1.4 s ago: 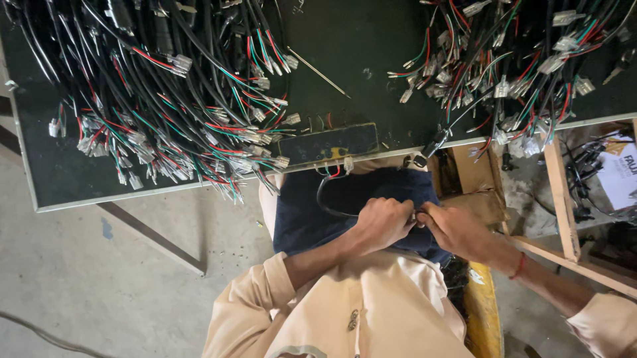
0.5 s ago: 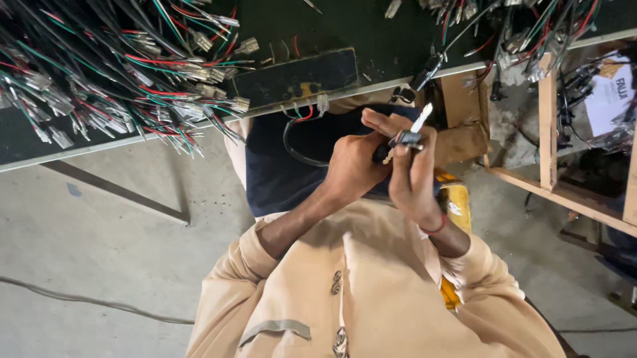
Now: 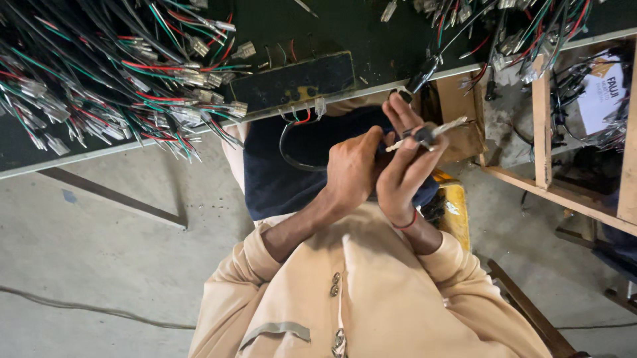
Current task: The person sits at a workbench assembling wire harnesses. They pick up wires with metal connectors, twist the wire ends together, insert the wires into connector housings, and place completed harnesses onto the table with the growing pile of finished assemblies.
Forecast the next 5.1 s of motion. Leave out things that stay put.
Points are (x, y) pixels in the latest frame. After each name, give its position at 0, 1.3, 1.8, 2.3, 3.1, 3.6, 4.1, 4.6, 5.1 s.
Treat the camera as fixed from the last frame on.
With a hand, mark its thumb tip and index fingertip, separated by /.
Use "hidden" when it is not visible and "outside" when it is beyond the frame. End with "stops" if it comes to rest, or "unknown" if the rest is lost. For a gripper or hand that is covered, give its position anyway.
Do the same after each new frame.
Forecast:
black ignition switch harness with colored wires: (311, 168) (59, 76) hidden hidden hidden hidden hidden hidden hidden
black ignition switch harness with colored wires: hidden hidden hidden outside (323, 126) (333, 142) (323, 157) (307, 143) (307, 142)
right hand: (413, 136)/(420, 117) (92, 117)/(66, 70) unknown

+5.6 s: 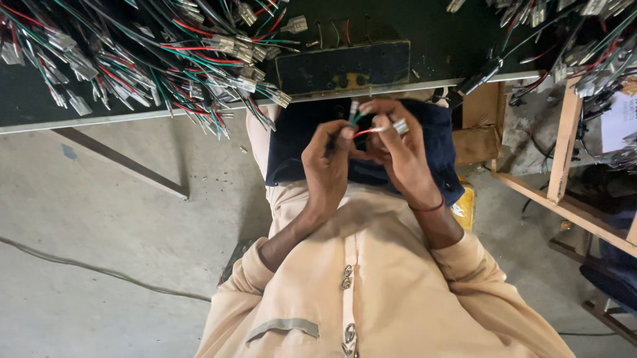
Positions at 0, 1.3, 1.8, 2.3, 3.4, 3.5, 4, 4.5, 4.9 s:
black ignition switch harness with colored wires: (355, 139) (357, 152) (362, 152) (361, 151) (358, 154) (358, 154) (354, 157) stops
left hand: (351, 132)/(354, 128) (346, 114)/(347, 120) (353, 112)/(354, 119) (355, 108)/(354, 110) (341, 107)/(343, 111) (341, 106)/(342, 110) (327, 110)/(333, 121) (332, 108)/(334, 123) (333, 107)/(332, 121)
right hand: (381, 122)/(369, 118) (372, 93)/(362, 102) (373, 95)/(361, 102) (367, 102)/(360, 104) (354, 104)/(350, 100) stops

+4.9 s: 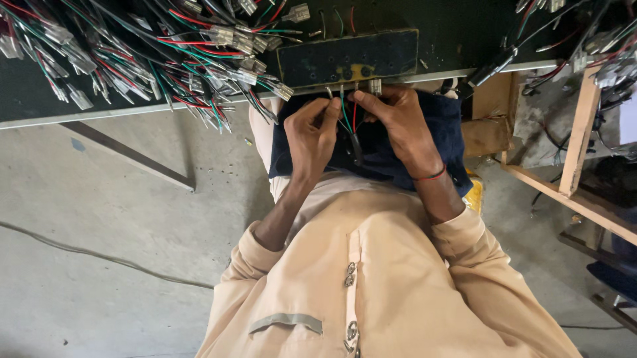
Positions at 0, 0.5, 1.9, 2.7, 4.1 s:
black ignition switch harness with colored wires: (357, 153) (356, 152) (368, 143) (363, 162) (358, 163)
black-headed keys on a ring: hidden hidden (469, 146) (484, 152) (537, 131)
left hand: (336, 101)/(335, 116) (334, 100)/(333, 114) (414, 182)/(443, 134) (457, 151)/(455, 150) (456, 152)/(465, 134)
right hand: (359, 96)/(353, 94) (357, 95)/(353, 93) (452, 158)/(454, 156) (492, 162)/(495, 159) (524, 134)/(505, 117)

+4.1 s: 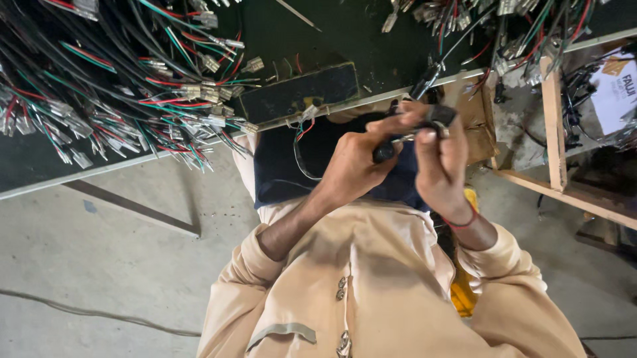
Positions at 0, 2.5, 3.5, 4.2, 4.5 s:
black ignition switch harness with colored wires: hidden hidden (307, 160) (311, 156) (319, 176)
left hand: (394, 156)/(398, 139) (310, 128)/(317, 114) (309, 150)/(313, 136) (309, 150)/(323, 162) (317, 156)/(338, 174)
right hand: (419, 129)/(406, 118) (392, 6)/outside (350, 131)/(348, 133) (332, 146)/(326, 135) (328, 155)/(320, 148)

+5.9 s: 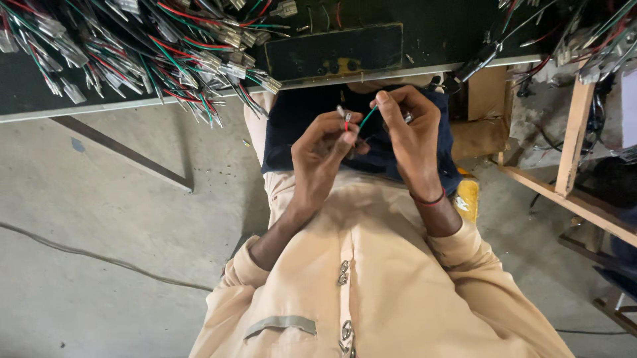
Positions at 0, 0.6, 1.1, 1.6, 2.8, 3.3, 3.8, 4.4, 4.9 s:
black ignition switch harness with colored wires: (352, 141) (355, 138) (346, 144) (334, 142) (335, 135) (337, 133) (337, 139) (332, 140) (327, 139)
left hand: (352, 134)/(351, 128) (357, 134)/(351, 134) (346, 125)/(343, 102) (321, 119)/(325, 118) (327, 104)/(328, 113) (326, 101)/(316, 106) (332, 104)/(324, 103) (329, 101)/(323, 99) (316, 96)/(317, 97)
right hand: (379, 93)/(374, 103) (369, 111)/(370, 114) (374, 111)/(373, 112) (361, 98)/(360, 104) (357, 90)/(352, 98) (362, 76)/(356, 86) (341, 90)/(343, 88) (340, 88)/(345, 89) (338, 85)/(345, 89)

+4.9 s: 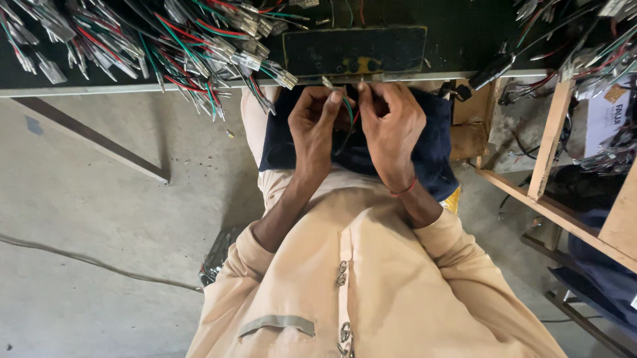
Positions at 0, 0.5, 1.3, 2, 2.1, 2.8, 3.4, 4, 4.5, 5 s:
black ignition switch harness with colored wires: (345, 141) (349, 149) (352, 147) (352, 146) (352, 146) (352, 145) (347, 147) (347, 145) (353, 126) (356, 143)
left hand: (338, 96)/(337, 96) (344, 103)/(341, 97) (346, 102)/(342, 93) (344, 99)/(346, 98) (344, 99)/(346, 97) (345, 93)/(346, 93) (337, 97)/(340, 99) (340, 90)/(341, 99) (339, 85)/(345, 94) (432, 158)/(450, 121)
right hand: (363, 85)/(370, 90) (361, 86)/(368, 91) (363, 90)/(372, 92) (360, 97)/(373, 104) (363, 95)/(374, 103) (362, 90)/(369, 94) (363, 90)/(370, 95) (380, 94)/(382, 97) (363, 111)/(342, 96) (433, 151)/(438, 145)

